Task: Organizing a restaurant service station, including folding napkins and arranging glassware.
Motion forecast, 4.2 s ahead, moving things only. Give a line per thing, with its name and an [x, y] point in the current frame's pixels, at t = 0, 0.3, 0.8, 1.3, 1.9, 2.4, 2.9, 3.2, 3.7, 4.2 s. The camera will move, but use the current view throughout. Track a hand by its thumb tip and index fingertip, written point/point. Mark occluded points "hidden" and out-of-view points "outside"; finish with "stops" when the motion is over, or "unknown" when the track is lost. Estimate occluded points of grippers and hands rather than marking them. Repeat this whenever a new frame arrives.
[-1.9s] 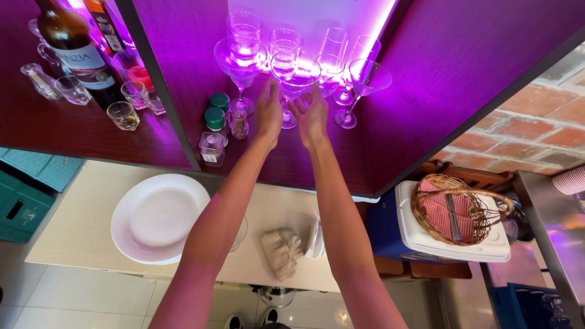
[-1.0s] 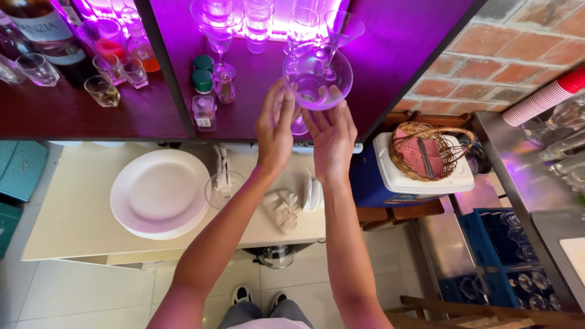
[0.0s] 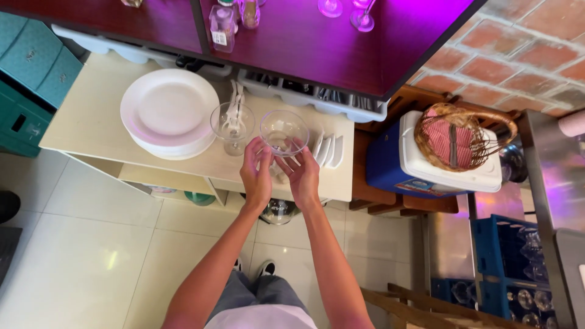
clear margarita glass: [283, 141] [272, 150] [273, 145] [281, 134] [282, 137] [276, 137] stops
clear wine glass: [332, 5] [332, 5] [332, 5] [332, 5] [332, 5] [332, 5] [332, 5] [332, 5] outside outside
clear martini glass: [367, 9] [367, 9] [367, 9] [367, 9] [367, 9] [367, 9] [367, 9] [367, 9] outside outside
left hand: [267, 149]/[262, 138] [256, 157]/[252, 147] [255, 150]/[252, 140] [264, 136]/[260, 127] [262, 145]/[263, 136] [297, 168]/[298, 148] [337, 83]/[335, 58] [343, 6]/outside outside outside
right hand: [308, 149]/[296, 138] [292, 155]/[281, 146] [291, 149]/[283, 140] [297, 140]/[291, 130] [298, 146]/[297, 134] [328, 161]/[327, 143] [358, 80]/[360, 59] [362, 15]/[366, 0] [356, 2]/[377, 3] outside

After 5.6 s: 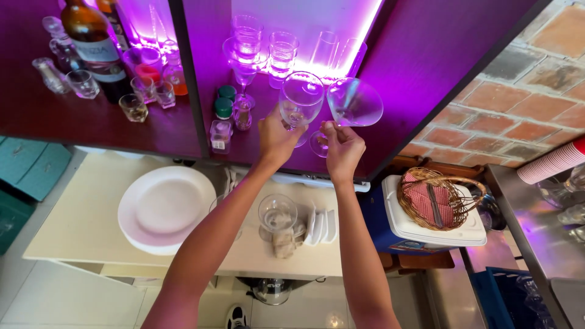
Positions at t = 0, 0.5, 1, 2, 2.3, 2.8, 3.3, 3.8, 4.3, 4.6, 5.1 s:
clear wine glass: [300, 102] [272, 158] [178, 185] outside outside [41, 181] [67, 175] [82, 165] [82, 165] [79, 171] [79, 171]
clear martini glass: [347, 110] [328, 154] [241, 179] [35, 175] [49, 171] [76, 181] [97, 176] [118, 168] [114, 164] [112, 171] [112, 171]
left hand: [307, 125]/[296, 109] [286, 186]/[271, 166] [185, 219]/[162, 198] outside outside [36, 188]/[25, 177] [64, 185]/[54, 173] [76, 177]/[67, 164] [78, 175]/[62, 157] [46, 198]/[17, 176] outside
right hand: [330, 124]/[326, 124] [312, 177]/[307, 175] [216, 207]/[214, 204] [8, 201]/[14, 198] [25, 186]/[29, 182] [55, 192]/[61, 189] [81, 186]/[86, 184] [106, 178]/[109, 177] [101, 174]/[105, 167] [63, 196]/[94, 181] outside/[4, 218]

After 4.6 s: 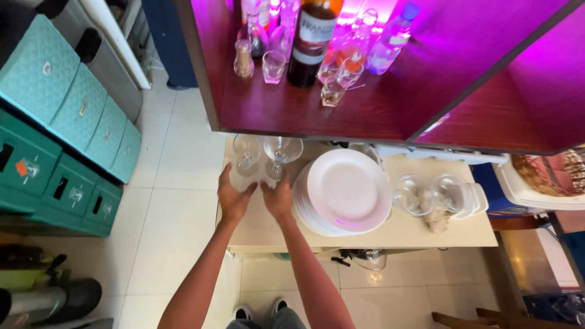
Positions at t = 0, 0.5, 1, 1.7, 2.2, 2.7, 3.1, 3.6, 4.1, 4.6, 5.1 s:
left hand: [255, 184]/[228, 163] [305, 233]/[297, 213] [468, 260]/[461, 237] [582, 206]/[579, 183] outside outside [548, 178]/[541, 162] [484, 226]/[477, 221] [457, 232]/[448, 229] [469, 207]/[446, 198] [468, 200]/[445, 189]
right hand: [261, 182]/[282, 165] [314, 228]/[317, 209] [485, 260]/[480, 238] [583, 208]/[582, 186] outside outside [571, 184]/[561, 170] [529, 203]/[522, 197] [497, 220]/[489, 218] [504, 188]/[481, 182] [500, 187]/[470, 183]

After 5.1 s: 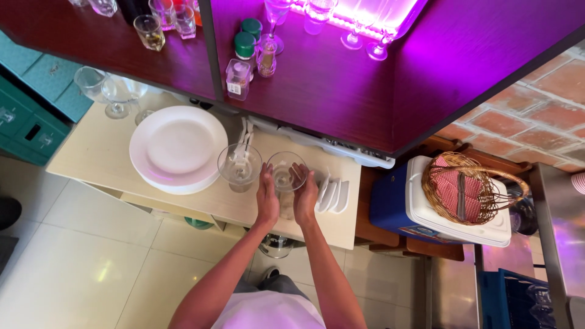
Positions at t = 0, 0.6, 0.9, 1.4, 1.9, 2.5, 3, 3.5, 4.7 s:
clear margarita glass: [285, 176] [298, 180] [311, 165] [342, 53] [337, 24] [331, 29] [334, 29] [330, 20] [327, 23]
left hand: [266, 175]/[265, 163] [274, 182]/[273, 161] [278, 159]/[282, 131] [319, 24]/[321, 13] outside outside [311, 26]/[318, 33] [314, 22]/[325, 36] [310, 20]/[312, 28]
right hand: [314, 172]/[300, 164] [335, 184]/[322, 166] [361, 178]/[342, 149] [397, 47]/[375, 37] [387, 2]/[368, 9] [377, 6]/[360, 15] [360, 35]/[338, 39] [349, 30]/[319, 30] [348, 32]/[331, 35]

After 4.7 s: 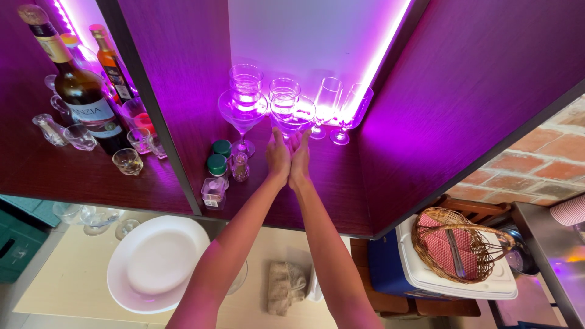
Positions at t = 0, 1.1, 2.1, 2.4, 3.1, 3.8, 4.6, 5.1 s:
clear margarita glass: [292, 121] [280, 126] stops
left hand: [275, 128]/[279, 131] [188, 269]/[194, 231] [115, 326]/[128, 298] outside/[46, 301] outside [156, 315]/[160, 283] [197, 308]/[206, 251] [191, 317]/[203, 262]
right hand: [311, 133]/[297, 132] [252, 292]/[260, 252] [167, 319]/[182, 290] [78, 326]/[97, 292] outside [210, 315]/[221, 294] [210, 305]/[240, 258] [207, 317]/[240, 268]

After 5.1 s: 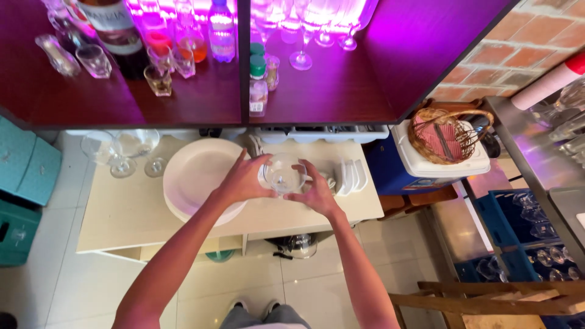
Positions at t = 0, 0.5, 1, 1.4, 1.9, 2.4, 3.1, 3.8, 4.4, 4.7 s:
clear margarita glass: [282, 178] [320, 159] [360, 78] [360, 48] [352, 48] [351, 50] [357, 49] [354, 29] [351, 26] [358, 28]
left hand: [273, 197]/[270, 156] [311, 185]/[308, 122] [361, 93]/[346, 41] [368, 54]/[347, 11] [357, 51]/[343, 16] [356, 58]/[338, 26] [354, 55]/[350, 50] [355, 38]/[345, 35] [354, 34]/[342, 30] [360, 34]/[349, 30]
right hand: [285, 197]/[301, 157] [320, 187]/[342, 135] [368, 91]/[392, 48] [373, 54]/[390, 18] [365, 52]/[379, 20] [370, 52]/[384, 26] [396, 54]/[369, 49] [390, 32]/[367, 33] [386, 28]/[364, 31] [391, 28]/[368, 31]

